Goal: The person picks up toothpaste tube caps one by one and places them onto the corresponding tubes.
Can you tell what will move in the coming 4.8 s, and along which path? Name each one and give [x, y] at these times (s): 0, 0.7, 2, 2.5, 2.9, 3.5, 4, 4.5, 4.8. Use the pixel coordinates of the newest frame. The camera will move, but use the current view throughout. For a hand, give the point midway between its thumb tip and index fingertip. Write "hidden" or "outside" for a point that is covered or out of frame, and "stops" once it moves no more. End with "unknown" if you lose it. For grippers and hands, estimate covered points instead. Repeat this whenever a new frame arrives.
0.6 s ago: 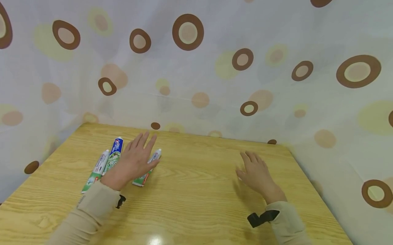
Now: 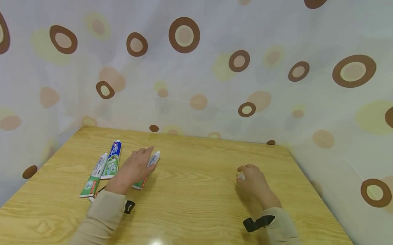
green and white toothpaste tube: [148, 169] [152, 164] [154, 163] [158, 157] [161, 155] [172, 157] [179, 163] [184, 167] [185, 168]
white toothpaste cap: [241, 177] [241, 177] [237, 169] [233, 167] [231, 167] [227, 165] [215, 162] [208, 166] [208, 167]
left hand: [161, 154] [159, 161] [162, 159] [169, 153] [172, 153] [178, 157] [183, 164] [186, 168] [187, 170]
right hand: [241, 173] [242, 175] [238, 165] [234, 165] [231, 164] [228, 162] [217, 159] [211, 164] [211, 165]

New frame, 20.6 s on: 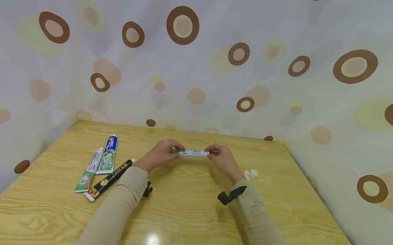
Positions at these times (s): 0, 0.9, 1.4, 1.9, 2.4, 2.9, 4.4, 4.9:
green and white toothpaste tube: [188, 153] [186, 157] [183, 160] stops
left hand: [188, 153] [188, 156] [186, 154] [181, 152] [173, 152] [154, 156] [126, 175] [129, 172]
right hand: [210, 152] [208, 155] [209, 153] [218, 151] [229, 153] [247, 158] [247, 173] [247, 173]

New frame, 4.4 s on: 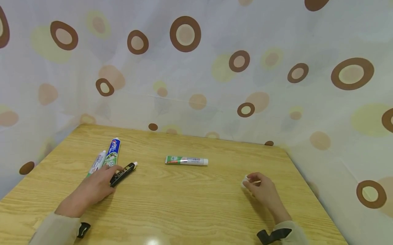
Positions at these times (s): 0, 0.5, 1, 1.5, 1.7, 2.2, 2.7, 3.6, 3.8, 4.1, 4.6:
black and gold toothpaste tube: [114, 180] [118, 178] [122, 176] [131, 169] [135, 166] [145, 162] [155, 160] [170, 159] [172, 159] [176, 161] [180, 163]
white toothpaste cap: [244, 184] [244, 184] [244, 184] [245, 184] [245, 183] [244, 180] [238, 174] [224, 167] [221, 164] [217, 162] [212, 164]
left hand: [128, 177] [131, 175] [138, 171] [147, 165] [152, 164] [162, 161] [171, 160] [182, 160] [184, 159] [187, 160] [189, 163]
right hand: [248, 177] [248, 178] [247, 179] [247, 179] [249, 178] [246, 174] [240, 170] [225, 164] [222, 160] [219, 159] [215, 161]

